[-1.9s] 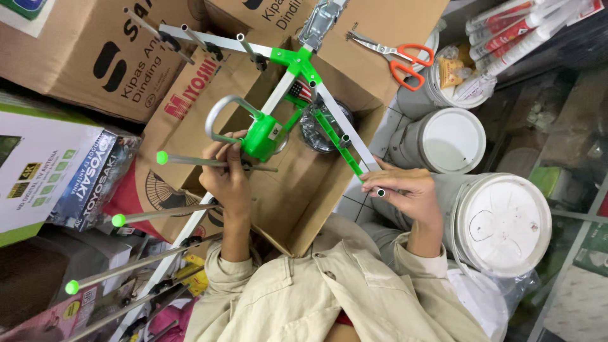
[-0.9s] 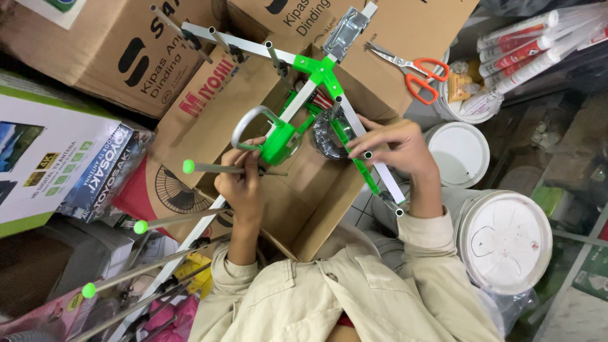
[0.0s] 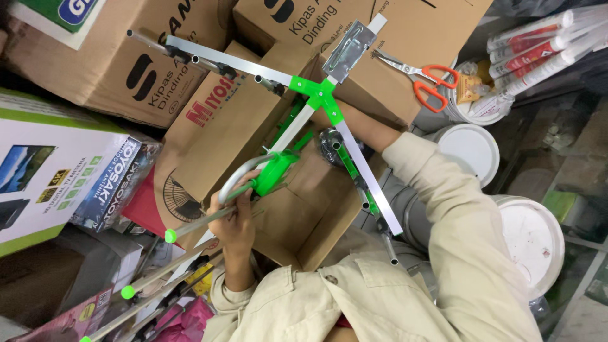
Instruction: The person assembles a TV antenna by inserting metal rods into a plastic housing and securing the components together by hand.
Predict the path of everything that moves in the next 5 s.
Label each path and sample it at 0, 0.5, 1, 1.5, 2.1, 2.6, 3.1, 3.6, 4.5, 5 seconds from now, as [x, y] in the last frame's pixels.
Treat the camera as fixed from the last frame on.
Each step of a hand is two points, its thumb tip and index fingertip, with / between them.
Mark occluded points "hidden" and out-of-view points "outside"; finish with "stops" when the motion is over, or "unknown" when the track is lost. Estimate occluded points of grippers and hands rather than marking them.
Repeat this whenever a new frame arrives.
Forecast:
TV antenna with green housing: [272, 171] [268, 173] [270, 172] [273, 172] [277, 170] [283, 167] [283, 161] stops
long green plastic cap strip: [301, 143] [299, 143] [335, 116] [356, 129] [399, 136] [373, 204] [375, 207] [368, 203] [360, 198] [360, 186]
left hand: [247, 189]/[240, 183] [242, 188]/[236, 181] [243, 185]/[236, 177] [243, 183]/[236, 177] [250, 181]/[245, 176] [257, 175]/[250, 169] [257, 163]/[247, 152] [260, 163]/[251, 151] stops
right hand: [306, 123]/[292, 112] [312, 132]/[303, 120] [346, 127]/[357, 111] [365, 139]/[373, 125] [419, 148]/[413, 152] [397, 207]/[392, 182] [398, 220]/[387, 202] [396, 196]/[389, 178] [395, 204]/[383, 178] [396, 196]/[383, 176]

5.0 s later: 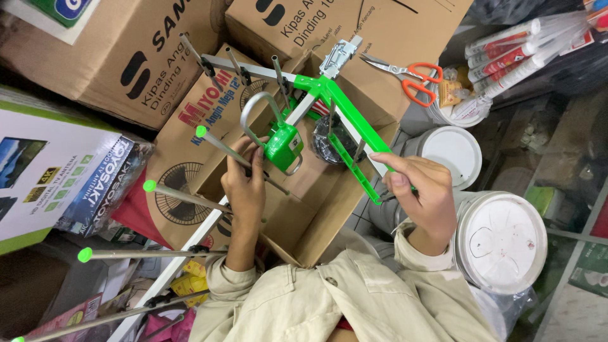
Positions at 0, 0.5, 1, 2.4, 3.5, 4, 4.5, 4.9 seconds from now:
long green plastic cap strip: [363, 127] [366, 135] [369, 137] [364, 136] [366, 131] [377, 127] [372, 131] [369, 130]
right hand: [391, 170]/[377, 153] [416, 187]/[378, 157] [420, 188]/[378, 154] [389, 188]/[396, 169] [394, 179]/[399, 166] [399, 181]/[405, 170] stops

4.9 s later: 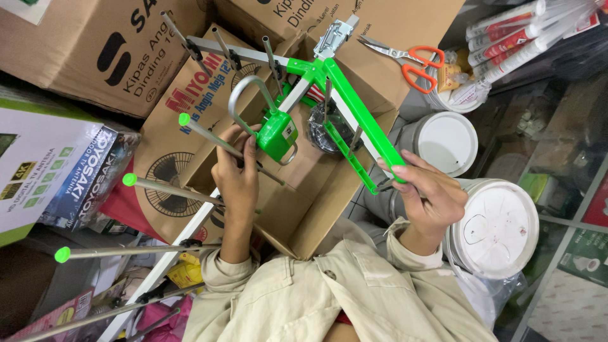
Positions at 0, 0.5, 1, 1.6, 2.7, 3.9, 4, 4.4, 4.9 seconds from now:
TV antenna with green housing: [276, 135] [276, 135] [277, 135] [263, 127] stops
long green plastic cap strip: [364, 119] [367, 118] [365, 117] [363, 103] [362, 108] stops
left hand: [252, 140]/[242, 128] [252, 139]/[242, 128] [244, 149]/[190, 138] [307, 63]/[310, 38] [316, 60]/[328, 50] [321, 58]/[335, 47] [321, 59]/[335, 48] [318, 60]/[327, 59] [320, 60]/[333, 50]
right hand: [394, 174]/[401, 163] [406, 171]/[407, 159] [382, 180]/[403, 160] [381, 171]/[398, 152] [383, 170]/[401, 150] [385, 170]/[401, 155] [386, 169]/[401, 155] [388, 172]/[404, 156] [392, 174]/[411, 155]

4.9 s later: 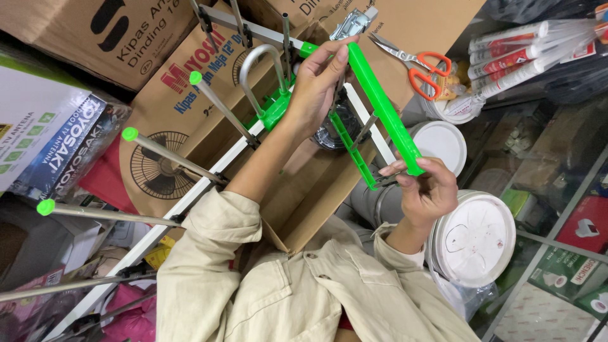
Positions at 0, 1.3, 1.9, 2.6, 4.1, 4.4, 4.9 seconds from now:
left hand: [341, 52]/[355, 44] [340, 48]/[338, 62] [340, 49]/[343, 62] [343, 51]/[352, 55] [366, 84]/[358, 38] [378, 100]/[374, 75] [378, 100]/[371, 81]
right hand: [401, 176]/[422, 159] [408, 178]/[413, 156] [411, 180]/[417, 155] [403, 183]/[430, 153] [407, 168]/[413, 152] stops

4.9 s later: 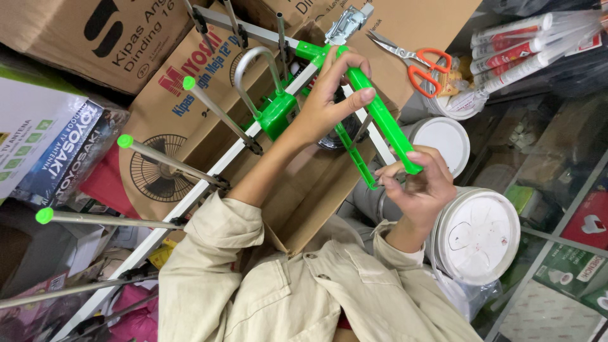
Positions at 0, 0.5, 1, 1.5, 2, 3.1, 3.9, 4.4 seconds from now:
long green plastic cap strip: [381, 112] [379, 112] [378, 114] [372, 114] stops
left hand: [373, 97]/[367, 77] [371, 96]/[365, 77] [370, 93]/[363, 78] [343, 60]/[340, 54] [337, 59]/[328, 53] [355, 70]/[329, 52] [355, 67]/[354, 67] [351, 66]/[354, 67]
right hand: [391, 171]/[409, 150] [420, 180]/[408, 153] [427, 178]/[410, 152] [411, 162]/[414, 135] [410, 161]/[416, 145] [378, 153]/[384, 133] [381, 176]/[412, 159] [390, 174]/[407, 157]

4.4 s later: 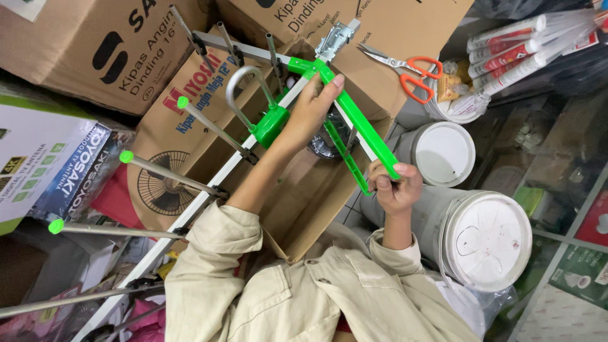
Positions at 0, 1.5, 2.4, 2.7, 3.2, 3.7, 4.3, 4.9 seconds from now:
TV antenna with green housing: [271, 125] [275, 131] [269, 129] [268, 129] [259, 130] [264, 128] [262, 129] [260, 132]
long green plastic cap strip: [358, 121] [365, 118] [351, 117] [348, 117] [351, 125] [353, 114] [345, 126] [350, 126]
left hand: [338, 81]/[342, 80] [390, 186]/[407, 151] [427, 138]/[374, 135] [416, 133]/[372, 132] [342, 130]/[349, 102] [305, 131]/[326, 132] [299, 125]/[336, 135] [300, 127]/[336, 137]
right hand: [383, 181]/[398, 164] [376, 132]/[357, 123] [358, 147]/[336, 155] [358, 139]/[342, 150] [374, 131]/[351, 119] [378, 196]/[341, 126] [376, 177]/[332, 154] [372, 139]/[324, 125]

